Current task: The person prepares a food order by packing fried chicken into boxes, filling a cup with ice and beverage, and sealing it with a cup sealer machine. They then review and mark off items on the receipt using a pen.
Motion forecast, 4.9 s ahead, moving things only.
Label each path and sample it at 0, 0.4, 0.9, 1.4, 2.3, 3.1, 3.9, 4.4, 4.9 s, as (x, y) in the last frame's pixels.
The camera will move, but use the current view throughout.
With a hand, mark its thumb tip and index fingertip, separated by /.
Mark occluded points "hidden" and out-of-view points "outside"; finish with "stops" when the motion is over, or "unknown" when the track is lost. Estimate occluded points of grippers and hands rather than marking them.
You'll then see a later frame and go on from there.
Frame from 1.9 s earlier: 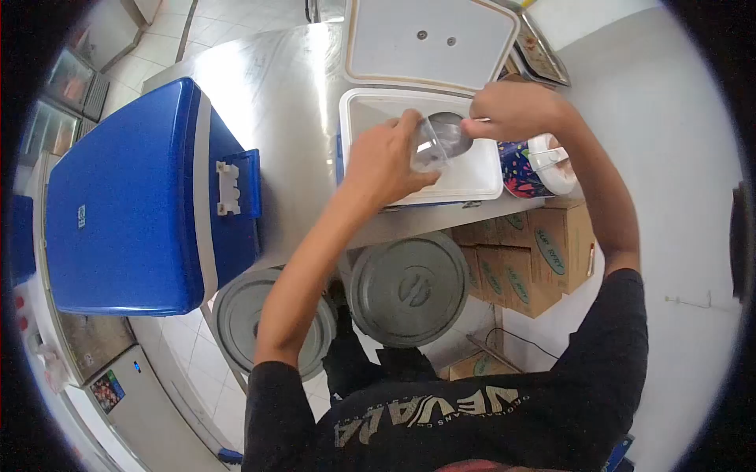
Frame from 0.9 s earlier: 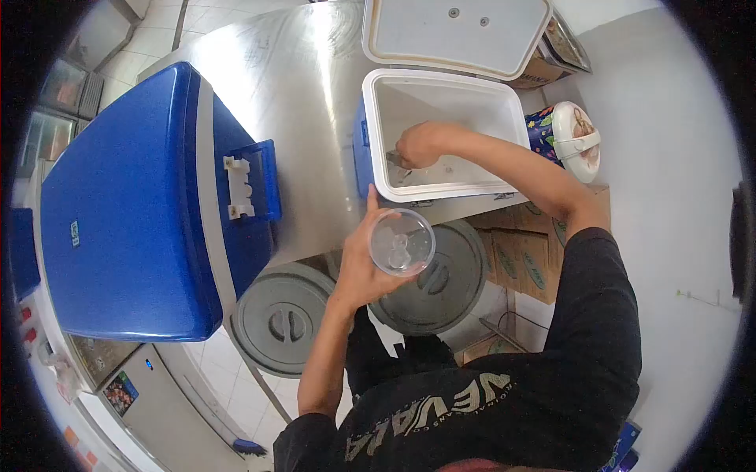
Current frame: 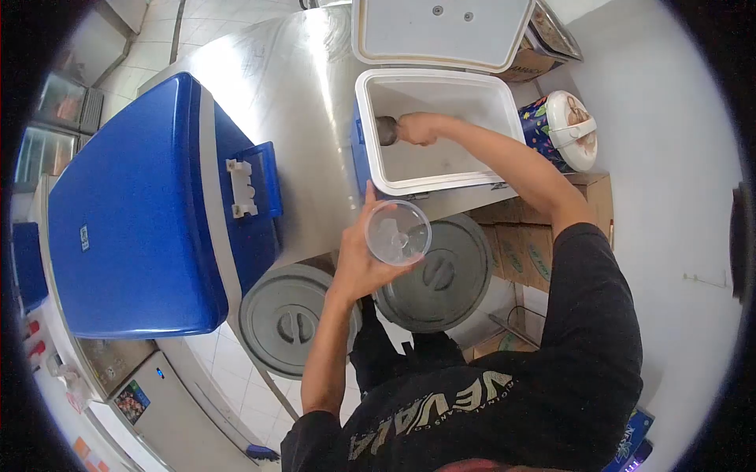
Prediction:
clear plastic drink cup: (397, 234) (396, 232) (367, 158) (432, 133) (385, 226) (448, 138) (347, 216) (407, 146) (424, 132)
metal ice scoop: (387, 130) (382, 120) (420, 91) (516, 94) (381, 124) (482, 112) (424, 146) stops
left hand: (416, 259)/(393, 208) (416, 258)/(391, 206) (403, 178)/(351, 124) (464, 152)/(425, 100) (414, 249)/(383, 199) (469, 165)/(436, 113) (401, 240)/(336, 181) (441, 171)/(386, 126) (454, 145)/(401, 107)
right hand: (403, 136)/(412, 143) (390, 121)/(403, 126) (449, 103)/(468, 115) (560, 116)/(568, 118) (380, 117)/(392, 126) (528, 116)/(554, 126) outside outside outside

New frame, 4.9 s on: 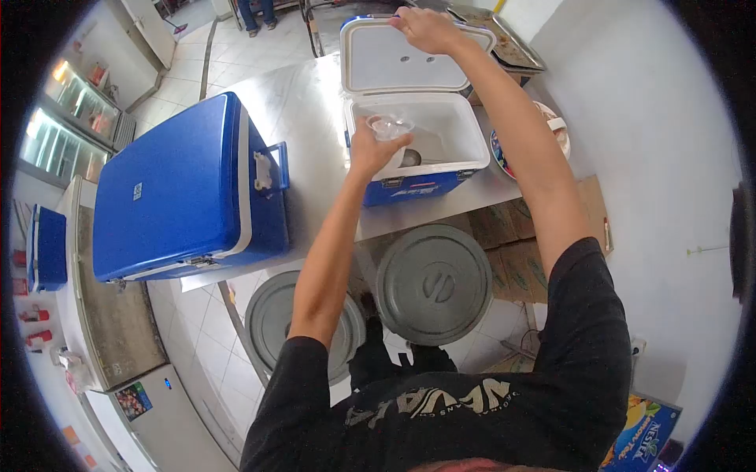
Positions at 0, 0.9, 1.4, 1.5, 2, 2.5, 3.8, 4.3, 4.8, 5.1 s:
clear plastic drink cup: (390, 133) (380, 295) (481, 452) (485, 466) outside outside outside outside outside outside
small blue cooler with hinged lid: (421, 127) (403, 148) stops
clear measuring cup: hidden hidden hidden hidden (547, 469) outside (551, 467) (553, 463) stops
left hand: (410, 138)/(374, 119) (410, 308)/(374, 262) (480, 461)/(488, 438) outside/(494, 453) outside outside outside outside outside outside
right hand: (391, 25)/(400, 24) (425, 248)/(437, 229) outside outside (547, 467)/(551, 466) outside (549, 469)/(557, 462) (554, 463)/(562, 458) (554, 469)/(555, 467) (554, 465)/(556, 463)

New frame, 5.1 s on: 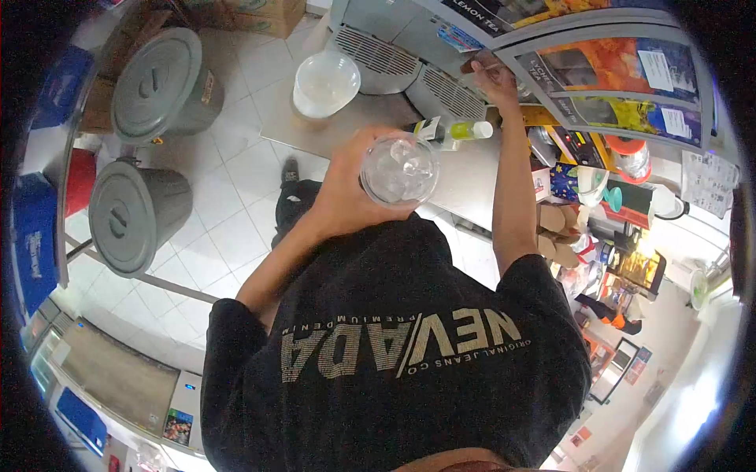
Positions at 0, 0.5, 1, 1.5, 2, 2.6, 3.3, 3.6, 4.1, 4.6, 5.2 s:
clear plastic drink cup: (399, 171) (403, 166) (407, 165) (407, 163) (407, 158) (407, 156) (441, 77) (431, 80) (424, 83) (427, 77) (430, 78)
clear measuring cup: (476, 66) (479, 66) (478, 66) (478, 66) (477, 67) (476, 65) (472, 76) (462, 77) (460, 78) (484, 77) (483, 77)
left hand: (413, 203)/(405, 139) (414, 198)/(406, 131) (414, 198)/(408, 130) (414, 196)/(409, 130) (416, 191)/(411, 126) (417, 188)/(410, 124) (452, 93)/(440, 62) (441, 96)/(431, 62) (438, 102)/(421, 65) (438, 94)/(423, 59) (441, 95)/(426, 61)
right hand: (469, 65)/(476, 68) (472, 67)/(479, 62) (473, 66)/(482, 58) (473, 67)/(485, 56) (472, 67)/(483, 62) (470, 67)/(483, 62) (472, 87)/(483, 72) (475, 90)/(471, 70) (475, 85)/(465, 65) (469, 78)/(476, 74) (470, 78)/(477, 69)

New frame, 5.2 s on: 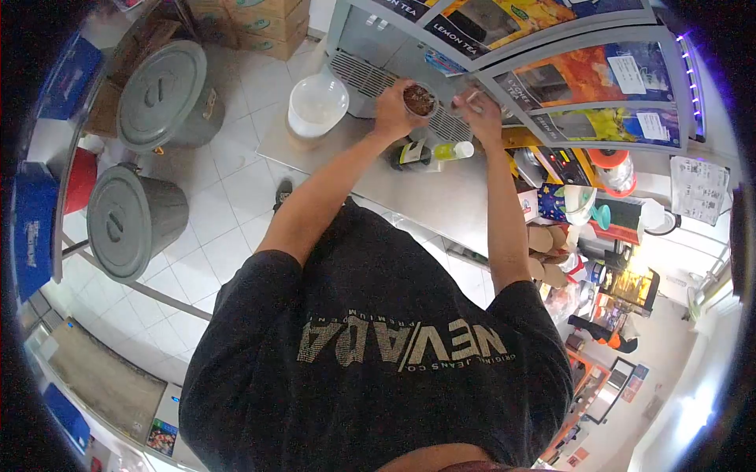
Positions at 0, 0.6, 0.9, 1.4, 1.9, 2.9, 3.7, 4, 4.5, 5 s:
clear plastic drink cup: (417, 101) (420, 101) (413, 97) (445, 169) (550, 212) hidden hidden hidden hidden hidden
clear measuring cup: (468, 100) (452, 102) (459, 122) hidden hidden hidden hidden hidden hidden hidden
metal sliding tray of the cup sealer: hidden hidden hidden (530, 171) (532, 195) (528, 174) hidden hidden hidden hidden
left hand: (426, 118)/(413, 85) (433, 116)/(420, 86) (428, 116)/(413, 80) (456, 201)/(472, 141) (552, 232)/(568, 190) (594, 223)/(618, 206) (601, 174)/(630, 177) (597, 193)/(631, 188) (606, 182)/(630, 165) unknown
right hand: (455, 101)/(463, 93) (468, 110)/(459, 90) (451, 115)/(453, 111) (530, 176)/(522, 170) (517, 213)/(509, 210) (521, 180)/(512, 177) (502, 188)/(499, 184) (493, 205)/(492, 201) (647, 176)/(644, 171) unknown

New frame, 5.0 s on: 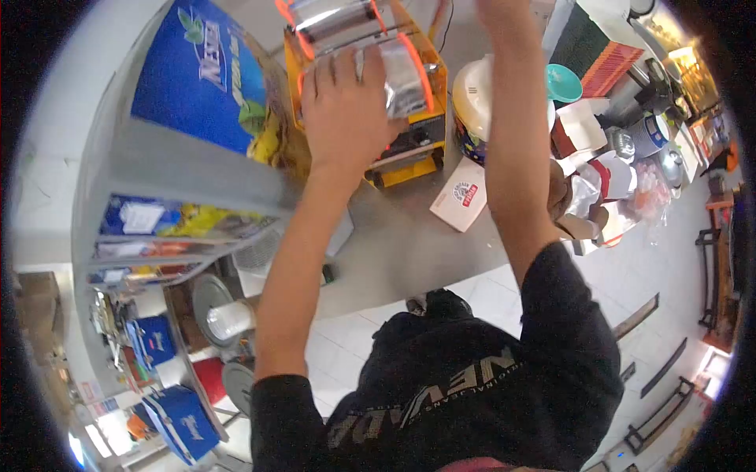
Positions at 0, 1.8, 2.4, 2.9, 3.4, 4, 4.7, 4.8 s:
clear plastic drink cup: hidden hidden (408, 184) (408, 184) (435, 204) (608, 342) (708, 261) (711, 260)

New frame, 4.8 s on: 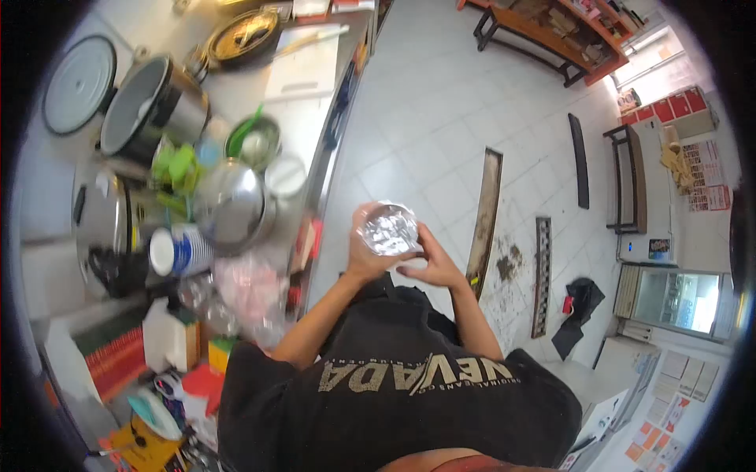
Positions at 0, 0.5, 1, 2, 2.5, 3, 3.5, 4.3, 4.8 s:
clear plastic drink cup: (389, 231) (444, 45) outside outside stops
left hand: (411, 249)/(389, 212) (444, 57)/(429, 39) outside outside outside outside outside outside outside
right hand: (400, 269)/(403, 223) (435, 52)/(438, 44) outside outside outside outside outside outside outside

